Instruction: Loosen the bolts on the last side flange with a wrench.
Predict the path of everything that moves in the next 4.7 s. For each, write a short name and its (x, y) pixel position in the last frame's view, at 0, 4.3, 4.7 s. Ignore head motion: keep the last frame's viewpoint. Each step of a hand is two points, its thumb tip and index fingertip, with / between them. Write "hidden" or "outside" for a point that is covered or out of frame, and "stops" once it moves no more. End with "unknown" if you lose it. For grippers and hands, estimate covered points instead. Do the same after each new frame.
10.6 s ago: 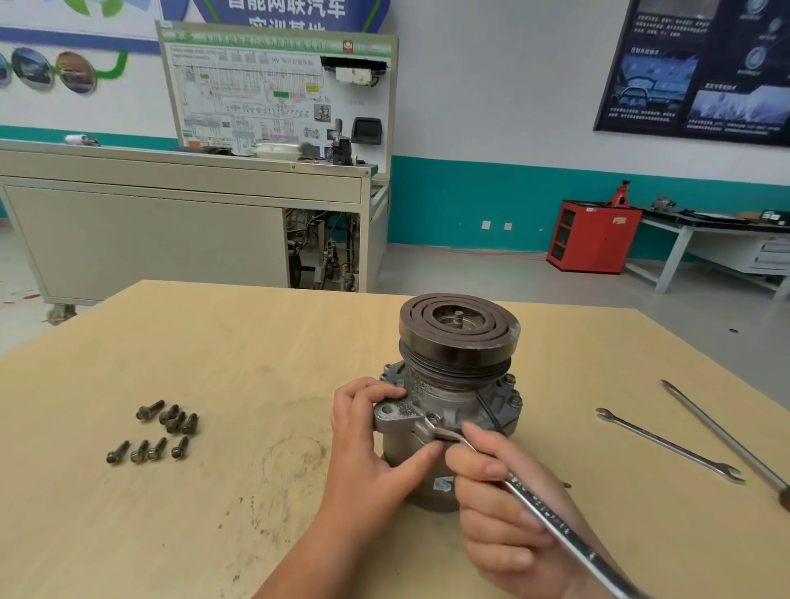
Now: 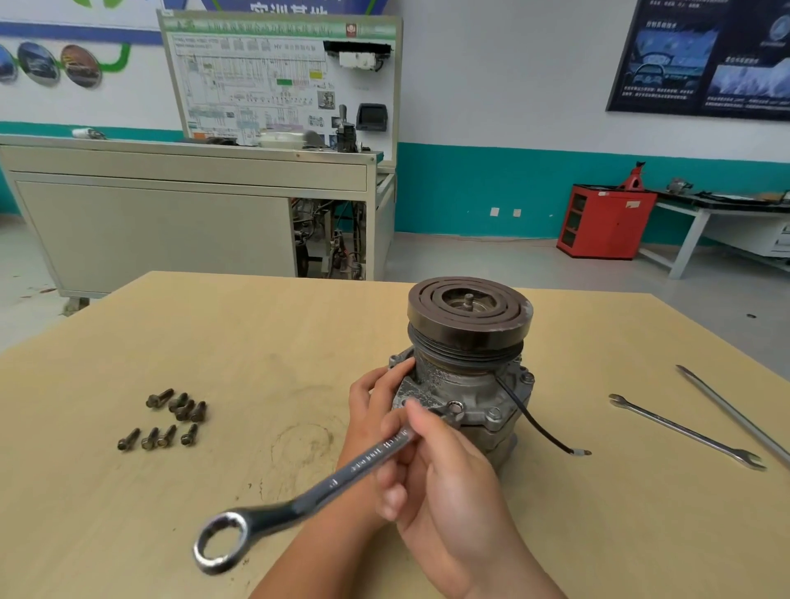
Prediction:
chrome offset ring wrench: (336, 482) (391, 512) (385, 510)
right hand: (409, 407)/(382, 456) (413, 430)/(402, 476) unknown

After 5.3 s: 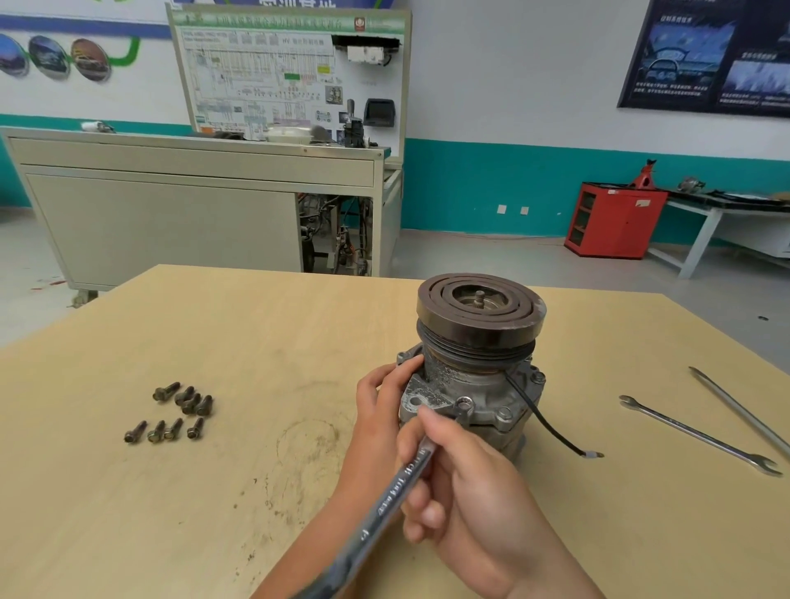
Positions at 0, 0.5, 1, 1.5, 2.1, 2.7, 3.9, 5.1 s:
chrome offset ring wrench: (385, 509) (594, 501) (426, 515) (586, 504) (563, 370) (517, 509) (593, 367) (614, 543)
right hand: (427, 411)/(410, 467) (460, 415)/(496, 464) (442, 412)/(429, 476) (511, 433)/(456, 424) (574, 346)/(542, 337) (437, 550)/(486, 598) (606, 349)/(596, 353) outside/(580, 548)

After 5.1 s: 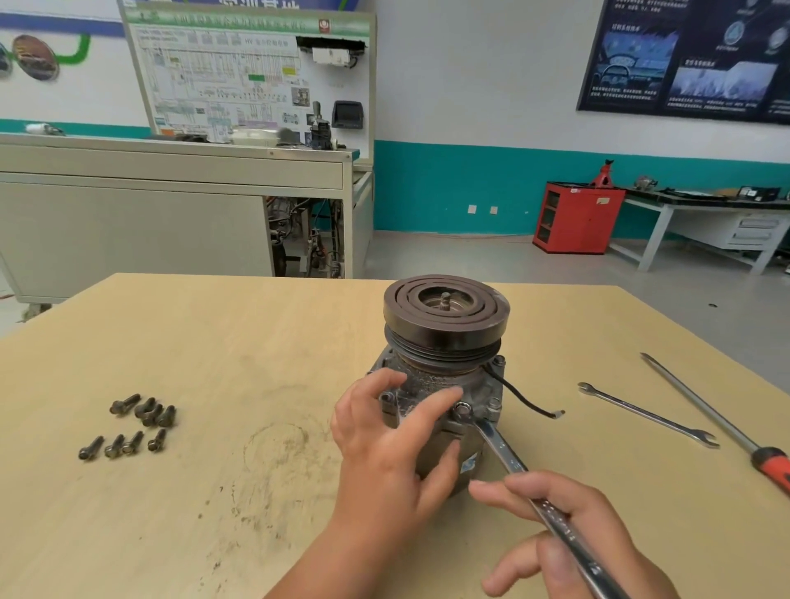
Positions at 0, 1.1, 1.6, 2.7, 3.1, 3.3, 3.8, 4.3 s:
chrome offset ring wrench: (546, 509) (544, 505) (539, 362) (556, 377) (611, 469) (597, 490) (608, 434) (649, 406)
left hand: (457, 435)/(456, 387) (453, 434)/(451, 383) (454, 434)/(462, 402) (453, 436)/(458, 397) (454, 438)/(437, 370) (457, 440)/(452, 382) (453, 438)/(459, 395) (455, 437)/(445, 379)
right hand: outside/(519, 518) outside/(480, 455) (550, 359)/(525, 361) (572, 381)/(542, 392) (625, 432)/(589, 451) (655, 586)/(542, 472) (583, 422)/(548, 415) (678, 399)/(649, 398)

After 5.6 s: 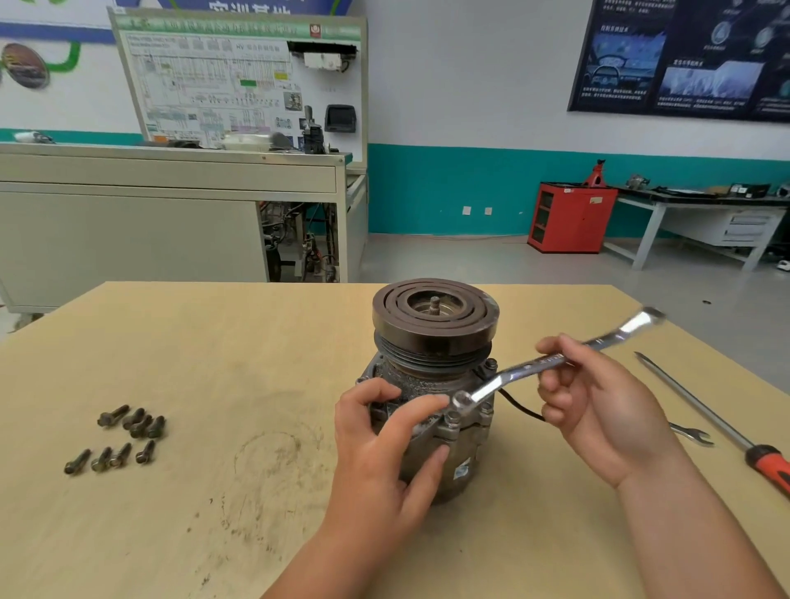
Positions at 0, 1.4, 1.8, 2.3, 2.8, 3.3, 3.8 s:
chrome offset ring wrench: (558, 359) (558, 343) (609, 468) (592, 424) (622, 429) (594, 470) (526, 355)
right hand: (556, 336)/(537, 348) (551, 333)/(535, 334) (595, 460)/(573, 446) (578, 409)/(556, 428) (617, 418)/(598, 422) (570, 461)/(545, 439) (528, 343)/(521, 340)

